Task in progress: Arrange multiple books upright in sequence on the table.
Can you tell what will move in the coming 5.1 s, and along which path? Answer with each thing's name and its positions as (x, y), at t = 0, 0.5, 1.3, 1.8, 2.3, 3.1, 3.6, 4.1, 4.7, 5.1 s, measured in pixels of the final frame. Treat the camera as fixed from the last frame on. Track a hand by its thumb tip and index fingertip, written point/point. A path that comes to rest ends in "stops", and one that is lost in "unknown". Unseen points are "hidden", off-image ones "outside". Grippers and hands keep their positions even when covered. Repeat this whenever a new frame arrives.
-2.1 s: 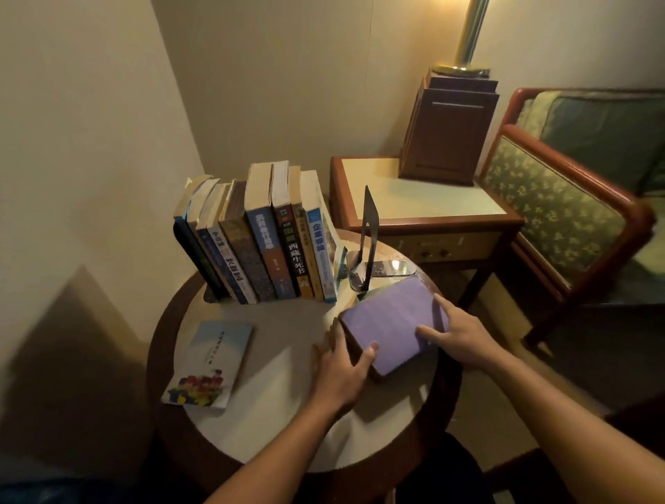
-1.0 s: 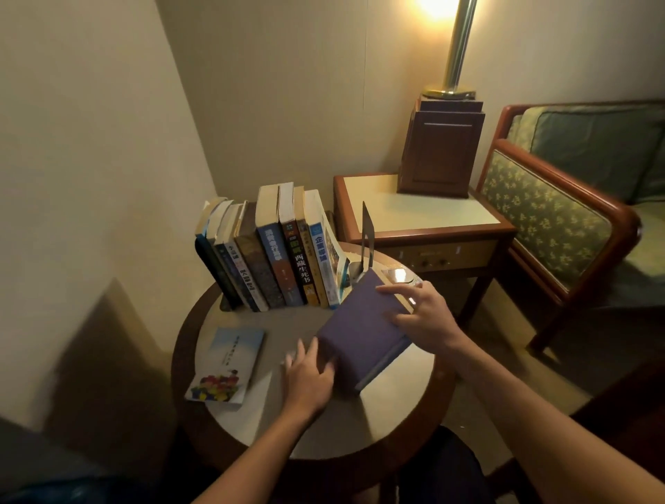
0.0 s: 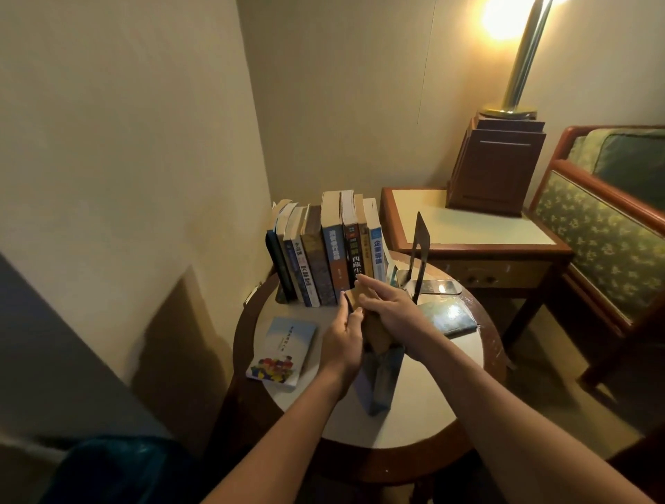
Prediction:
thick purple book with blue spine: (376, 353) (376, 355) (380, 355) (372, 360) (404, 354) (397, 258) (394, 263) stops
thin light-blue booklet with colorful picture: (283, 351) (283, 351) (283, 351) (283, 351) (283, 351) (283, 351) (283, 351) (283, 351) (297, 325) (329, 341)
left hand: (357, 306)/(343, 289) (357, 306)/(350, 287) (362, 308)/(361, 292) (322, 325)/(322, 319) (316, 374)/(299, 343) (328, 360)/(301, 329) (330, 357)/(306, 325) (330, 356)/(307, 326) (333, 358)/(310, 325) (330, 366)/(337, 346)
right hand: (358, 293)/(356, 272) (365, 289)/(364, 273) (366, 290)/(385, 269) (355, 328)/(343, 303) (412, 317)/(400, 304) (395, 239)/(383, 233) (380, 270)/(382, 222) (392, 266)/(386, 223) (396, 334)/(390, 322) (358, 345)/(361, 323)

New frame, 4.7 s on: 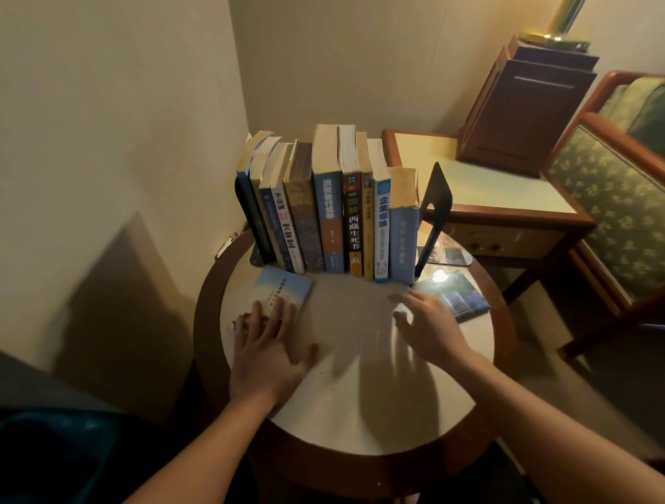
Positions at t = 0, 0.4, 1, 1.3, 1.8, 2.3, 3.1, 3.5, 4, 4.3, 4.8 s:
thin light-blue booklet with colorful picture: (275, 298) (314, 319) (333, 327) (389, 314) (448, 229) (419, 245) (418, 239) stops
small glossy green book: (456, 297) (456, 297) (456, 297) (456, 297) (456, 297) (456, 297) (456, 297) (456, 297) (442, 301) (435, 307) (433, 309)
left hand: (318, 342)/(291, 298) (314, 354)/(324, 327) (347, 363)/(319, 313) (362, 360)/(324, 308) (339, 324)/(305, 291) (342, 320)/(307, 285) stops
right hand: (397, 313)/(390, 298) (349, 326)/(354, 297) (355, 335)/(368, 294) (418, 314)/(415, 286) (469, 226)/(468, 200) (421, 241)/(418, 201) (423, 251)/(419, 211) (435, 286)/(439, 245) (433, 307)/(456, 281) (426, 319)/(439, 285) (444, 306)/(440, 284)

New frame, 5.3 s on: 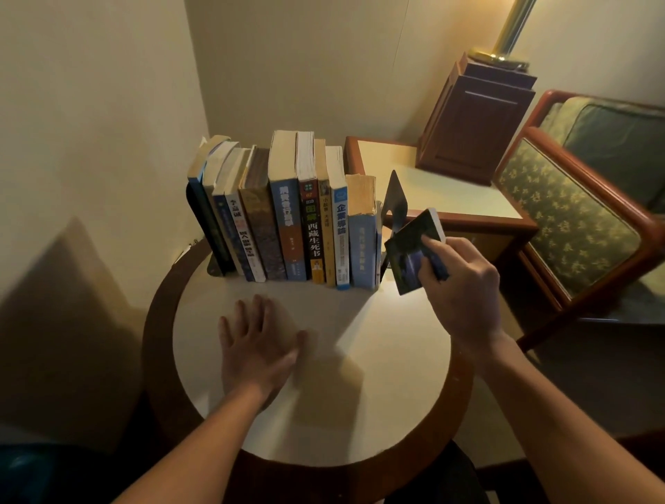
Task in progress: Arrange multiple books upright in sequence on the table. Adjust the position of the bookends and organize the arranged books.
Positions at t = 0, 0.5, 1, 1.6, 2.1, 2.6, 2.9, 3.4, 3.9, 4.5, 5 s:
small glossy green book: (415, 253) (381, 248) (381, 245) (382, 249) (380, 257) stops
left hand: (303, 330)/(266, 295) (303, 329)/(265, 295) (303, 330)/(267, 294) (302, 329)/(266, 295) (286, 331)/(267, 299) (242, 269)/(200, 232) (215, 197)/(173, 191) (240, 192)/(191, 195) (246, 194)/(194, 195) (237, 205)/(201, 192) (236, 205)/(205, 185)
right hand: (429, 258)/(432, 238) (381, 245)/(384, 210) (378, 258)/(381, 208) (382, 265)/(383, 221) (373, 289)/(367, 248) (292, 245)/(285, 197) (240, 183)/(237, 157) (194, 155)/(214, 138) (199, 164)/(215, 137) (192, 170)/(203, 155) (206, 171)/(204, 167)

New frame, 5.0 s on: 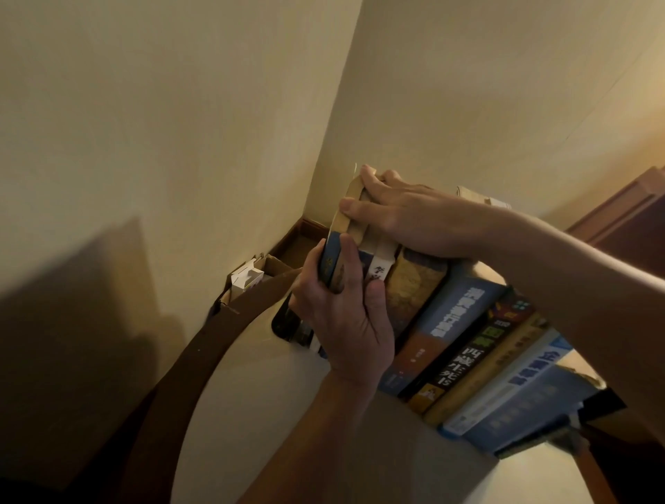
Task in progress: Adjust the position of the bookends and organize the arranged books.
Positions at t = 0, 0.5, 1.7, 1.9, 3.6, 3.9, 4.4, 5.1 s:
left hand: (365, 274)/(338, 230) (405, 280)/(350, 235) (382, 219)/(373, 151) (457, 188)/(469, 144) (489, 221)/(499, 207) (533, 231)/(511, 218) (569, 266)/(540, 230) (560, 266)/(533, 235)
right hand: (348, 210)/(332, 197) (334, 209)/(339, 183) (483, 328)/(483, 261) (472, 402)/(522, 359) (441, 320)/(496, 357) (431, 352)/(507, 370) (513, 371)/(572, 387) (508, 352)/(560, 368)

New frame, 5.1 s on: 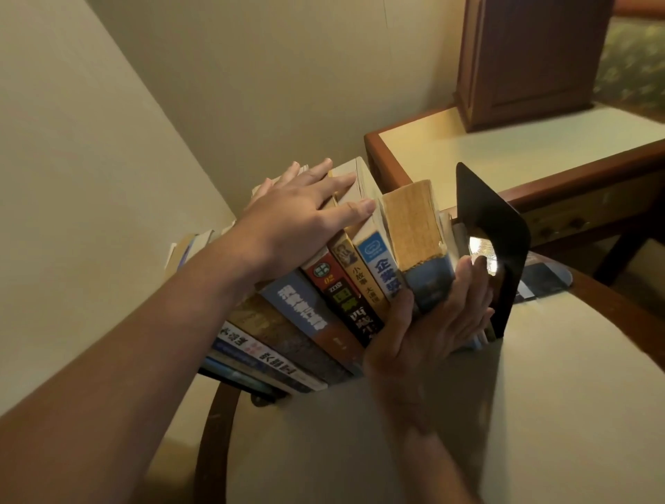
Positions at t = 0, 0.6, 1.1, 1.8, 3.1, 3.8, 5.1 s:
thin light-blue booklet with colorful picture: (449, 241) (449, 241) (453, 251) (450, 235) (469, 289) stops
left hand: (370, 197)/(359, 169) (367, 200)/(354, 172) (365, 199)/(350, 173) (365, 197)/(350, 173) (378, 198)/(356, 169) (384, 195)/(360, 164) (331, 191)/(313, 172)
right hand: (410, 287)/(465, 259) (448, 269)/(445, 248) (474, 258)/(458, 215) (462, 244)/(451, 214) (464, 289)/(444, 273) (471, 279)/(442, 270) (491, 340)/(493, 298)

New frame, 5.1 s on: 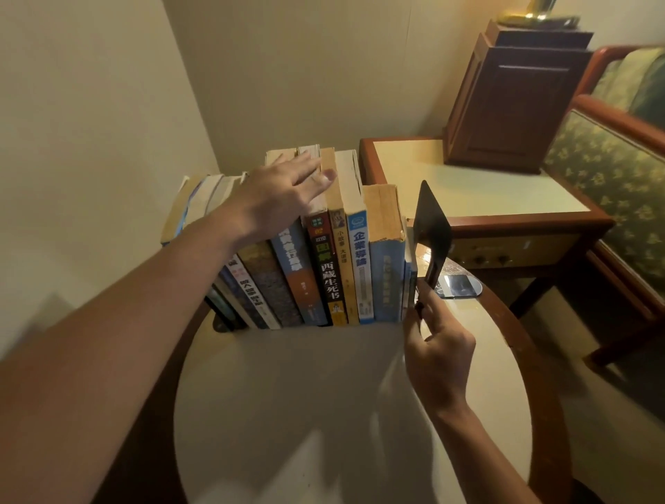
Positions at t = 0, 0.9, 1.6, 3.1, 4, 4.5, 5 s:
thin light-blue booklet with colorful picture: (407, 272) (407, 272) (407, 272) (366, 341) (302, 284) (309, 288) (314, 290)
left hand: (331, 168)/(319, 152) (229, 206)/(228, 184) (269, 197)/(263, 175) (274, 202)/(281, 176) (272, 203)/(280, 176) (277, 201)/(285, 175) (285, 201)/(294, 175)
right hand: (410, 306)/(420, 278) (311, 264)/(305, 199) (388, 315)/(423, 259) (400, 352)/(391, 294) (310, 293)/(316, 255) (321, 296)/(316, 253) (328, 307)/(342, 271)

